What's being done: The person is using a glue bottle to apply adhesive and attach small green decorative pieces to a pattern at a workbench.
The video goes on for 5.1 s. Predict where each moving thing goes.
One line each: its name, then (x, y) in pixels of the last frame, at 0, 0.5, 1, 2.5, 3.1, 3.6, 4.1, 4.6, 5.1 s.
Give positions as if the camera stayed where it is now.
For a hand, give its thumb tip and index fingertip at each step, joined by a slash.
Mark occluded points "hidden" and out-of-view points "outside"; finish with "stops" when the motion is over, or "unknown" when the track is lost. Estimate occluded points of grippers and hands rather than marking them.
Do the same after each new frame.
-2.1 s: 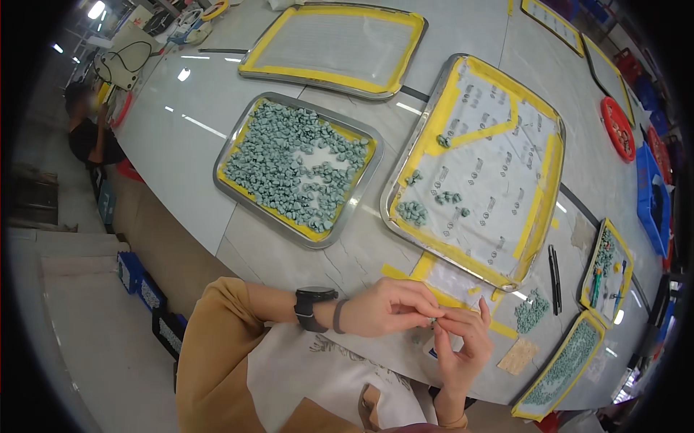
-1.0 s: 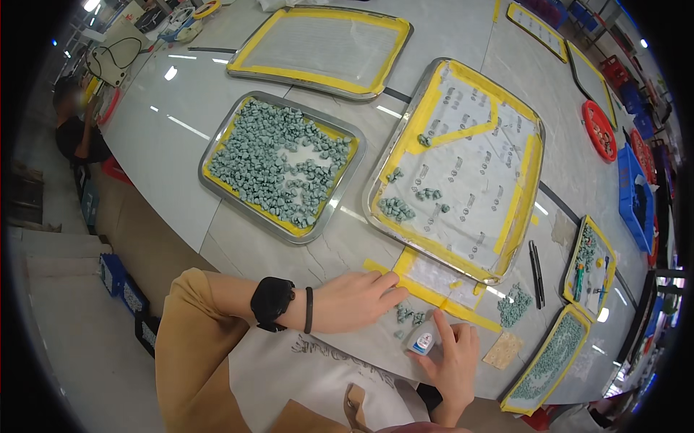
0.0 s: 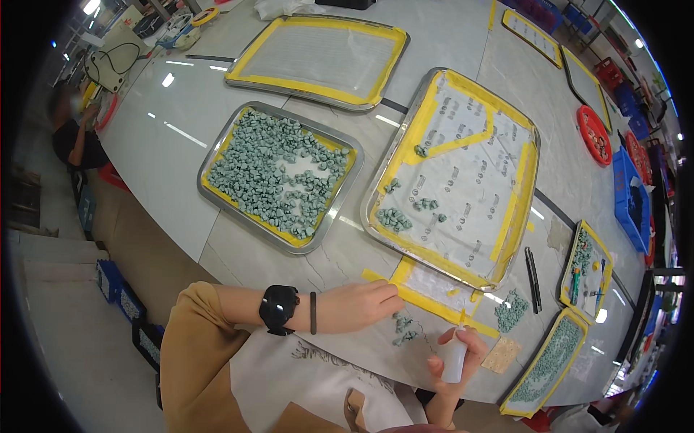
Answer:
white glue bottle with yellow nozzle: (454, 357) (464, 382) (450, 375) (446, 356) (451, 353) (450, 358) (437, 339) (446, 344) (446, 344)
small green molded piece: hidden hidden (411, 333) (407, 309) (406, 314) (406, 315) (398, 309) (396, 315) (405, 325)
left hand: (384, 314)/(393, 307) (408, 336)/(420, 332) (400, 333)/(411, 326) (397, 313)/(411, 300) (395, 316)/(411, 304) (395, 317)/(411, 304) (389, 310)/(403, 300) (389, 312)/(403, 302) (396, 327)/(410, 318)
right hand: (421, 357)/(456, 335) (445, 384)/(464, 351) (421, 381)/(446, 342) (423, 383)/(417, 330) (437, 360)/(422, 329) (438, 360)/(423, 331) (460, 337)/(458, 317) (494, 319)/(498, 314) (415, 337)/(418, 331)

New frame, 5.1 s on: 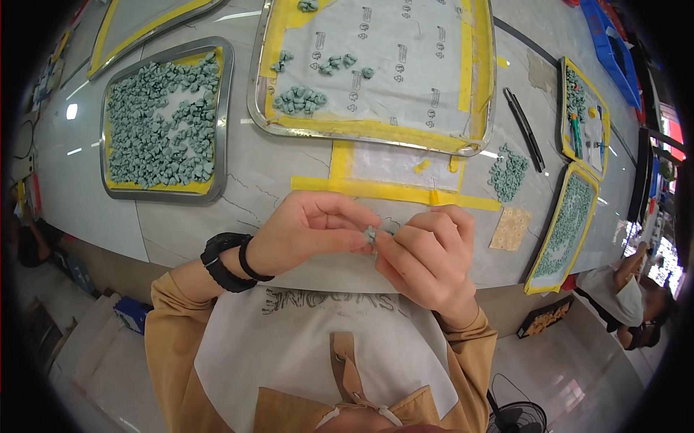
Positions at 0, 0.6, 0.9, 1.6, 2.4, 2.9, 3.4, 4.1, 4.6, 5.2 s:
white glue bottle with yellow nozzle: (437, 239) (437, 239) (437, 239) (437, 239) (453, 283) (432, 301) (428, 288) (417, 272) (437, 240) hidden
small green molded piece: (370, 234) (366, 234) (370, 226) (362, 167) (351, 102) stops
small green molded piece: hidden hidden hidden hidden hidden (358, 222) (364, 224) (354, 215) (360, 223) (377, 260)
left hand: (357, 242)/(374, 221) (352, 241)/(369, 224) (346, 231)/(368, 220) (333, 164)/(317, 66) (347, 245)/(363, 238) (347, 234)/(366, 208) (347, 232)/(369, 208) (341, 226)/(361, 203) (342, 232)/(361, 210) (365, 265)/(392, 232)
right hand: (390, 244)/(387, 240) (382, 239)/(383, 231) (377, 238)/(379, 230) outside (404, 295)/(445, 258) (411, 340)/(397, 261) (420, 308)/(392, 249) (402, 251)/(414, 232) (498, 179)/(501, 174) (402, 230)/(405, 224)

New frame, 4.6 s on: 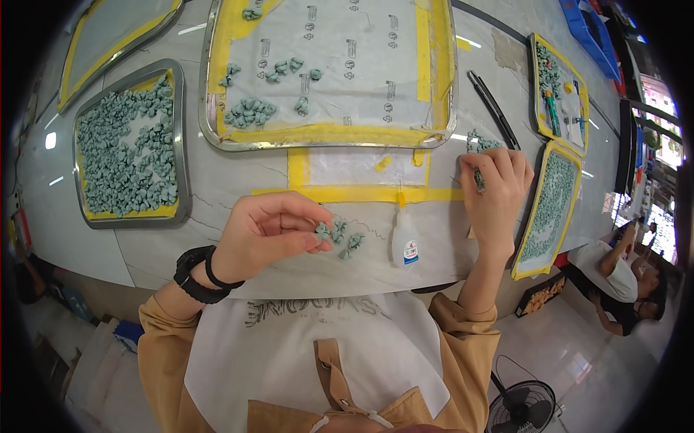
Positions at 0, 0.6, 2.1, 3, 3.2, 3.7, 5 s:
small green molded piece: (322, 229) (346, 264) (326, 233) (328, 222) (331, 223) (328, 220) (276, 101)
left hand: (306, 240)/(322, 217) (335, 271)/(358, 234) (309, 245)/(318, 230) (312, 233)/(319, 218) (317, 238)/(326, 213) (313, 233)/(325, 215) (238, 287)/(218, 238)
right hand: (468, 165)/(470, 160) (368, 231)/(367, 226) (332, 232)/(340, 232) (340, 228)/(338, 223) (348, 236)/(350, 227) (345, 231)/(344, 223) (414, 259)/(456, 188)

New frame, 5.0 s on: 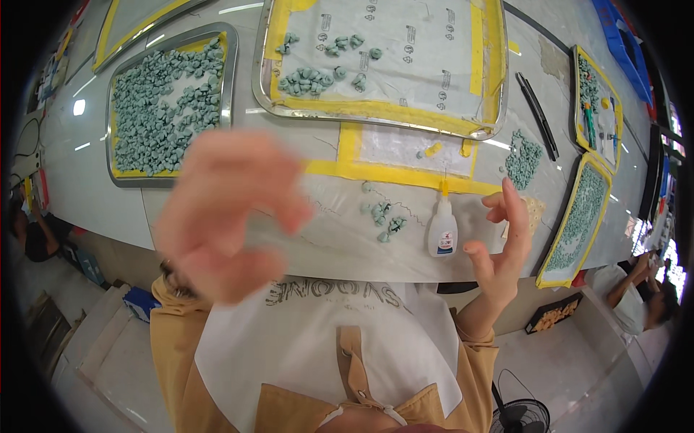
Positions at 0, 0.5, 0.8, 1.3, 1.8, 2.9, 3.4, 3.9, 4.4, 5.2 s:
white glue bottle with yellow nozzle: (442, 229) (442, 229) (439, 242) (494, 296) (461, 282) (432, 264) (436, 266) (439, 233) (442, 238) (442, 238)
right hand: (455, 249)/(502, 183) (419, 271)/(438, 208) (419, 260)/(434, 217) (462, 340)/(501, 247) (445, 334)/(428, 245) (412, 279)/(388, 225) (411, 277)/(391, 225) (463, 218)/(455, 194) (433, 166)/(433, 161) (386, 228)/(386, 214)

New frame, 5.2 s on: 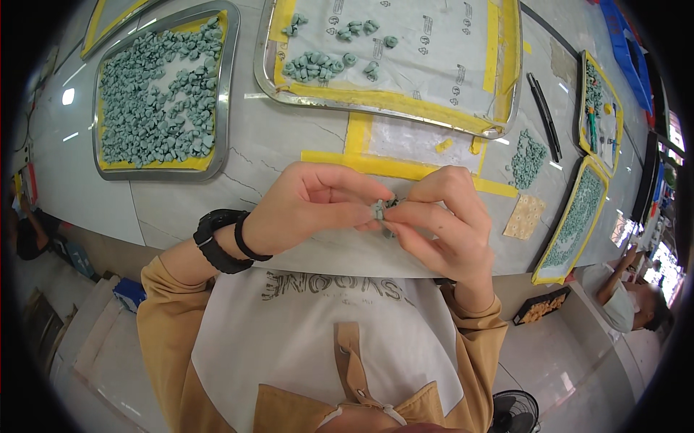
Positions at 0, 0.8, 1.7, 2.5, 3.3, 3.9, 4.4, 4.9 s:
white glue bottle with yellow nozzle: (449, 236) (449, 236) (449, 236) (449, 236) (449, 236) (449, 236) (488, 300) (444, 297)
left hand: (360, 214)/(382, 194) (359, 219)/(378, 198) (357, 214)/(377, 201) outside (373, 68)/(381, 61) (347, 139)/(361, 129) (367, 213)/(386, 201) (362, 213)/(384, 188)

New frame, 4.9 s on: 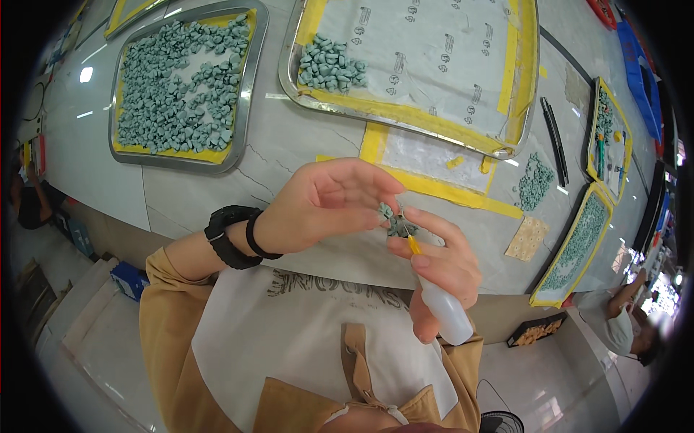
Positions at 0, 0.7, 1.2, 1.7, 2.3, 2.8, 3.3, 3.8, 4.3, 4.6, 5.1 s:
white glue bottle with yellow nozzle: (445, 309) (448, 297) (454, 296) (436, 250) (455, 244) hidden hidden hidden hidden hidden hidden
small green molded piece: (386, 211) (389, 218) (390, 219) (374, 214) (382, 230) (386, 253) (388, 244) (386, 242) (388, 223) (390, 226) (387, 220)
left hand: (373, 222)/(396, 199) (371, 231)/(392, 208) (373, 230)/(391, 208) (358, 226)/(379, 203) (367, 240)/(391, 218) (372, 257)/(407, 228) (372, 255)/(402, 221) (370, 253)/(399, 219) (372, 238)/(397, 210) (373, 240)/(396, 213) (368, 228)/(393, 210)
right hand: (419, 350)/(413, 253) (429, 305)/(412, 250) (433, 299)/(416, 248) (444, 235)/(440, 217) (514, 202)/(522, 200) (410, 238)/(416, 227) (409, 229)/(413, 223) (413, 230)/(409, 218) (413, 248)/(413, 245) (406, 237)/(404, 232) (405, 234)/(399, 224)

